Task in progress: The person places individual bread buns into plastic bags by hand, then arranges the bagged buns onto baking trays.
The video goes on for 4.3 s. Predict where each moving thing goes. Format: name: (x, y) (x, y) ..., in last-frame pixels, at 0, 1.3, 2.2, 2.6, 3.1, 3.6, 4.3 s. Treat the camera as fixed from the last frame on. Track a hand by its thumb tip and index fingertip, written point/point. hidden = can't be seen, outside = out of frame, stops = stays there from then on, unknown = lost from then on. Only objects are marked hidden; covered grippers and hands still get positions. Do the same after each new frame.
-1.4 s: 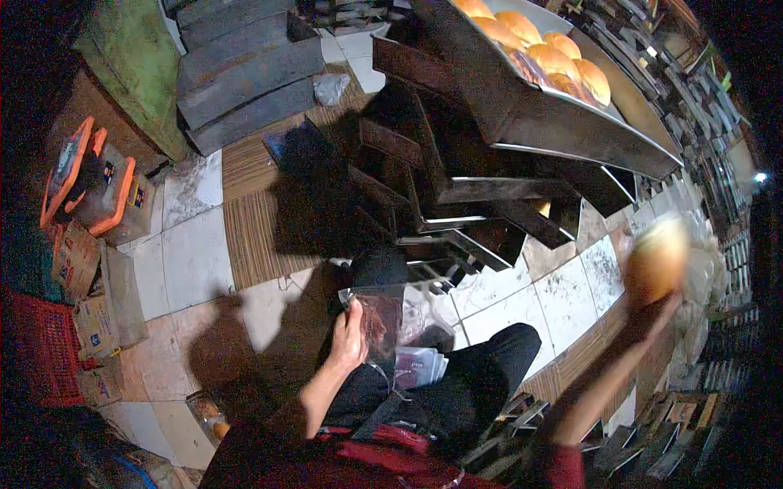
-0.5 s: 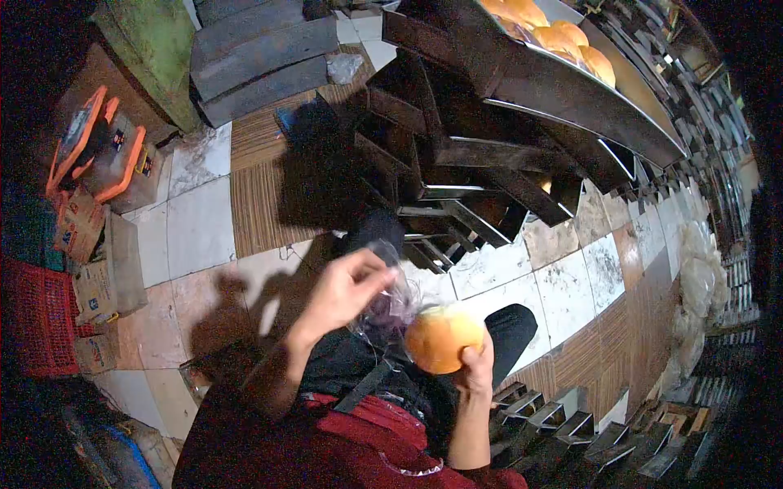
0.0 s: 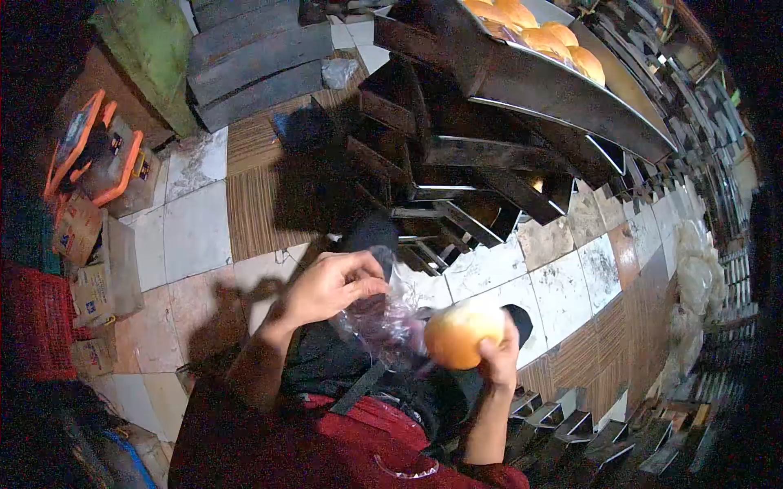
golden bread bun: (464, 336) (443, 315) (402, 309) (379, 295) (397, 295) (388, 263) (349, 236)
clear printed plastic bag: (387, 323) (383, 291) (400, 282) (379, 298) (393, 315) (386, 284) (350, 245)
left hand: (381, 279)/(377, 276) (361, 243)/(354, 252) (412, 294)/(388, 233) (356, 259)/(389, 264) (328, 223)/(374, 220) (320, 224)/(374, 225) (303, 211)/(345, 209)
right hand: (483, 344)/(481, 312) (485, 321)/(463, 289) (374, 396)/(404, 317) (353, 382)/(379, 308) (395, 367)/(403, 353) (395, 342)/(399, 337) (403, 418)/(403, 386)

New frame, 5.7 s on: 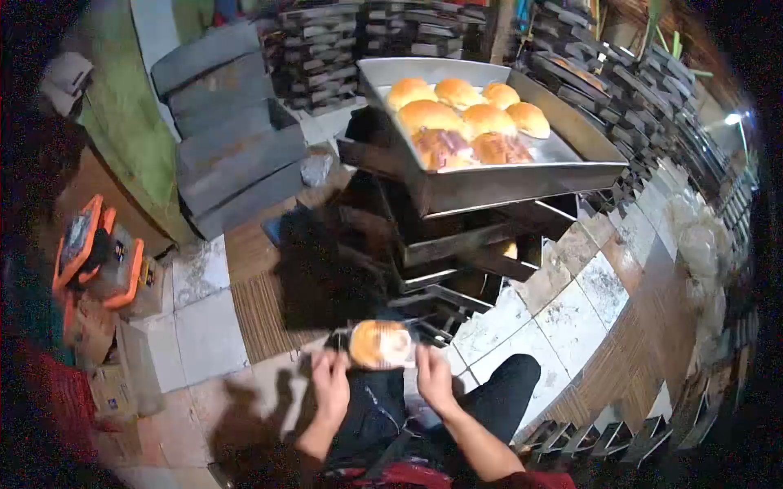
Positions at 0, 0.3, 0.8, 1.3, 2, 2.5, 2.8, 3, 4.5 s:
golden bread bun: (379, 345) (363, 392) (555, 130) (549, 144) stops
clear printed plastic bag: (382, 345) (363, 392) (555, 130) (549, 144) stops
golden bread bun: (429, 117) (429, 117) (429, 117) (429, 117) (429, 117) (429, 117) (429, 117) (429, 117) (504, 38)
clear printed plastic bag: hidden hidden hidden hidden (419, 387) (414, 397) (423, 406) (425, 377) (376, 314)
left hand: (344, 356)/(343, 364) (335, 388)/(341, 389) (349, 388)/(351, 375) (419, 390)/(417, 385) (415, 401)/(408, 389) (410, 395)/(403, 386) (398, 387)/(414, 397) (393, 378)/(395, 374) (358, 335)/(378, 337)
right hand: (423, 346)/(422, 358) (378, 408)/(388, 372) (673, 197)/(676, 192) (428, 410)/(422, 394) (433, 406)/(432, 398) (429, 406)/(431, 402) (398, 430)/(397, 423) (445, 379)/(460, 363) (503, 55)/(491, 37)

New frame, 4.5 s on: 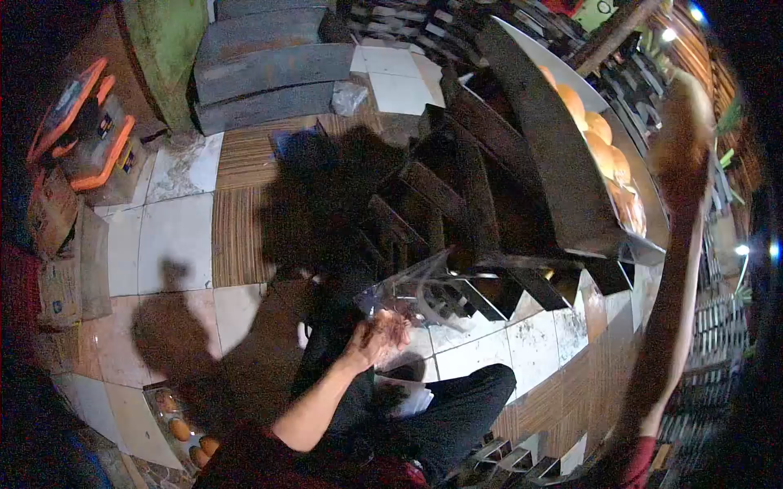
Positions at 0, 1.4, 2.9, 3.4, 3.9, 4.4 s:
golden bread bun: (683, 122) (440, 390) (350, 403) (382, 410) (391, 375) (354, 401)
clear printed plastic bag: (406, 297) (416, 365) (349, 383) (377, 397) (380, 366) (354, 382)
left hand: (380, 316)/(398, 322) (444, 397)/(461, 361) (286, 355)/(293, 353) (372, 400)/(374, 392) (360, 388)/(364, 391) (362, 372)/(355, 373)
right hand: (674, 134)/(671, 109) (434, 467)/(488, 423) (371, 402)/(377, 379) (431, 419)/(432, 418) (450, 406)/(448, 411) (405, 382)/(398, 391)

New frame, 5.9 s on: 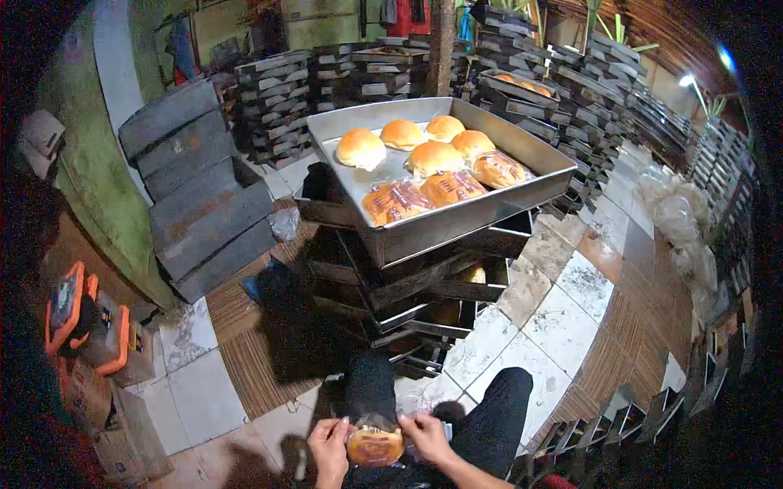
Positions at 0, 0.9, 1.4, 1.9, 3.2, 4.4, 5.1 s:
golden bread bun: (374, 446) (368, 426) (538, 273) (374, 168) stops
clear printed plastic bag: (374, 441) (368, 426) (538, 273) (374, 168) stops
golden bread bun: (436, 159) (436, 159) (436, 159) (436, 159) (436, 159) (441, 154) (461, 107)
clear printed plastic bag: hidden hidden hidden hidden (411, 430) (343, 342) (354, 347)
left hand: (344, 421)/(345, 427) (343, 440)/(342, 437) (329, 438)/(326, 431) (351, 435)/(349, 427) (355, 419)/(364, 409) (330, 375)/(332, 370) (331, 388)/(320, 367)
right hand: (401, 419)/(400, 426) (401, 429)/(407, 428) (539, 291)/(544, 233) (428, 412)/(423, 398) (432, 397)/(437, 386) (401, 140)/(414, 144) (466, 105)/(465, 95)

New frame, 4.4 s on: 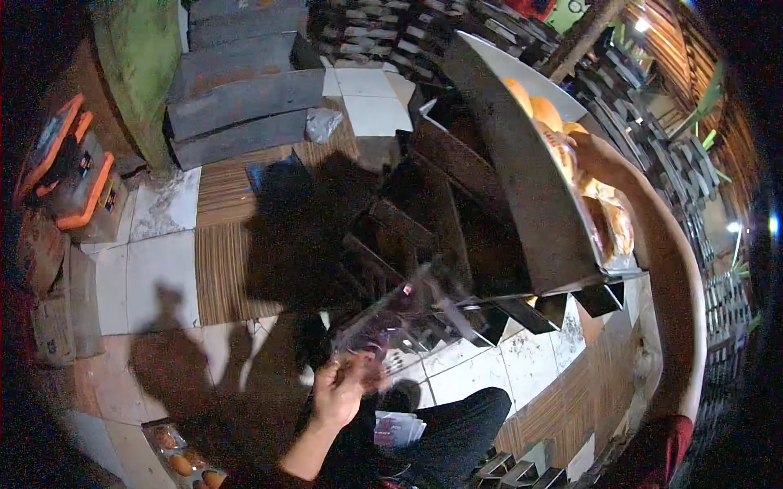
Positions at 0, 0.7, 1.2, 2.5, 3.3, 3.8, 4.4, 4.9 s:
golden bread bun: (589, 175) (655, 164) (448, 453) (542, 436) (413, 387) (398, 373) (401, 399) (388, 387)
clear printed plastic bag: (391, 328) (416, 338) (407, 420) (525, 419) (395, 386) (384, 367) (382, 384) (376, 383)
left hand: (359, 365)/(363, 357) (371, 397)/(367, 366) (425, 443)/(410, 390) outside/(485, 458) (386, 397)/(454, 379) (388, 383)/(429, 368) (408, 454)/(438, 387) (373, 416)/(418, 389)
right hand: (563, 132)/(565, 142) (669, 175)/(660, 155) (472, 456)/(469, 433) outside/(543, 447) (437, 479)/(451, 469) outside (429, 479)/(444, 473) outside

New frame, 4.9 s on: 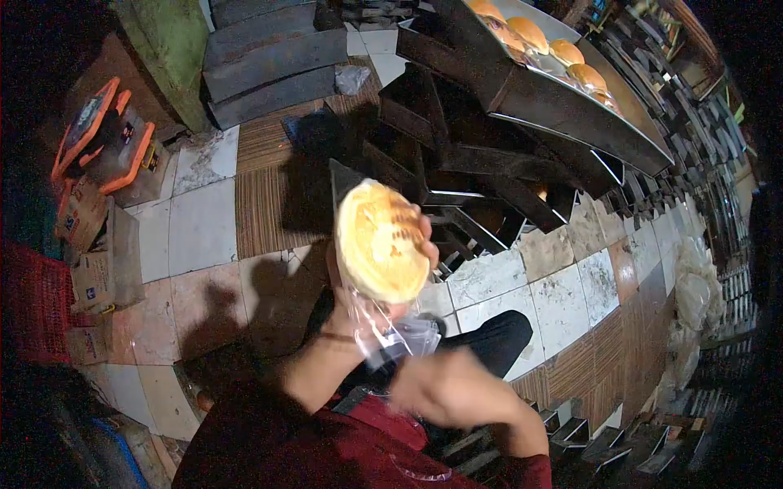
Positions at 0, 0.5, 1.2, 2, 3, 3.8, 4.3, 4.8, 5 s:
golden bread bun: (382, 242) (374, 242) (386, 322) (383, 346) (597, 207) (554, 64) stops
clear printed plastic bag: (380, 259) (372, 257) (385, 308) (385, 350) (597, 207) (554, 64) stops
clear printed plastic bag: hidden hidden hidden hidden hidden (424, 333) (406, 334) (419, 340) (412, 334)
left hand: (343, 212)/(385, 191) (328, 210)/(376, 177) (390, 460)/(420, 469) (363, 329)/(356, 327) (335, 311)/(342, 302) (412, 322)/(420, 323) (392, 326)/(397, 328) (392, 324)/(397, 324) (396, 319)/(389, 321)
right hand: (403, 415)/(416, 404) (416, 334)/(423, 324) (391, 308)/(399, 292) (428, 335)/(428, 339) (638, 191)/(645, 127) (402, 355)/(396, 339) (413, 341)/(417, 329) (397, 362)/(391, 351) (422, 332)/(421, 338)

